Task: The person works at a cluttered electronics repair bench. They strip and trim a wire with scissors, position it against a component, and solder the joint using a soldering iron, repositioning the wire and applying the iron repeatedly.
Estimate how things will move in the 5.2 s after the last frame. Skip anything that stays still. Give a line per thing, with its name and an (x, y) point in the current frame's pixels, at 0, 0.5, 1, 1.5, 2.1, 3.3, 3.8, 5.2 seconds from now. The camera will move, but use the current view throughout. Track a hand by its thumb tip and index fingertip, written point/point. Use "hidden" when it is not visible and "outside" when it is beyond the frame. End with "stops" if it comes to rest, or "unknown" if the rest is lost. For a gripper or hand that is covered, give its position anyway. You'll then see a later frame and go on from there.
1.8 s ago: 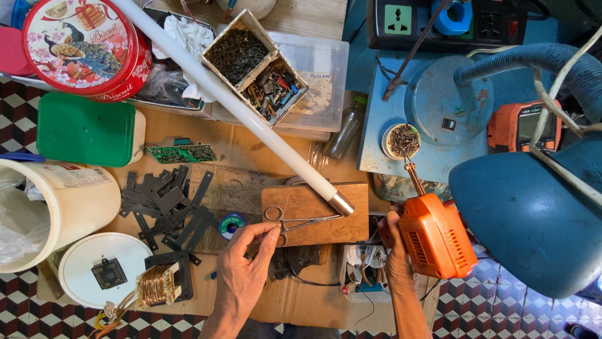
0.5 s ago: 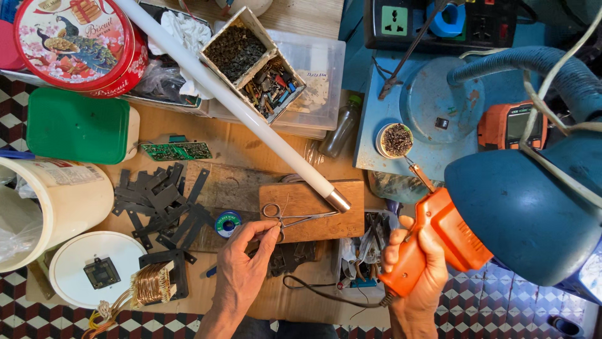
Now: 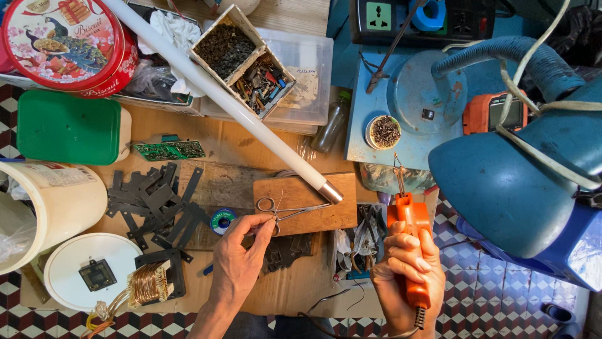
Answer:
orange soldering gun: (408, 234) (411, 239) (401, 259) (401, 267) (360, 277) (401, 334) (336, 316) (279, 294)
short thin piece of solder wire: (278, 203) (280, 203) (280, 205) (282, 207) (301, 219) (298, 207) stops
left hand: (271, 225)/(270, 219) (272, 226)/(270, 220) (272, 227)/(270, 221) (274, 227)/(271, 222) (288, 230)/(287, 224) (282, 247)/(276, 219) outside/(327, 305) (279, 315)/(270, 279)
right hand: (429, 230)/(403, 221) (432, 239)/(417, 236) (426, 263)/(420, 254) (422, 267)/(416, 263) (374, 281)/(349, 275) outside/(367, 323) (317, 326)/(340, 314) (348, 262)/(347, 251)

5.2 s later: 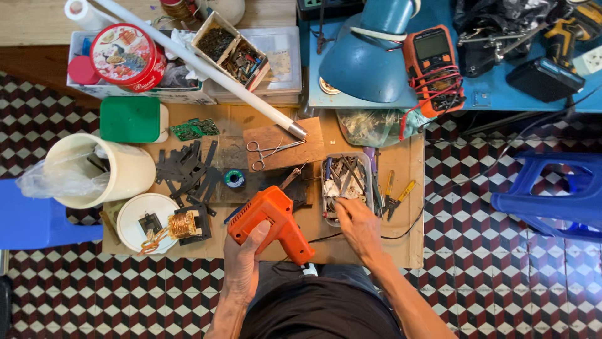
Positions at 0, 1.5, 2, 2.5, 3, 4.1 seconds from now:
orange soldering gun: (266, 217) (277, 208) (279, 209) (279, 208) (281, 212) (293, 228)
yellow-handled long-nose pliers: (345, 186) (347, 181) (344, 180) (342, 177) (344, 181) (372, 194)
left hand: (262, 226)/(262, 211) (265, 209)/(272, 201) (273, 212)/(279, 204) (275, 213)/(275, 204) (276, 214)/(276, 207) (320, 251)/(321, 227)
right hand: (333, 204)/(334, 197) (339, 190)/(337, 200) (335, 185)/(330, 180) (335, 186)/(330, 178) (337, 188)/(335, 187) (359, 199)/(354, 202)

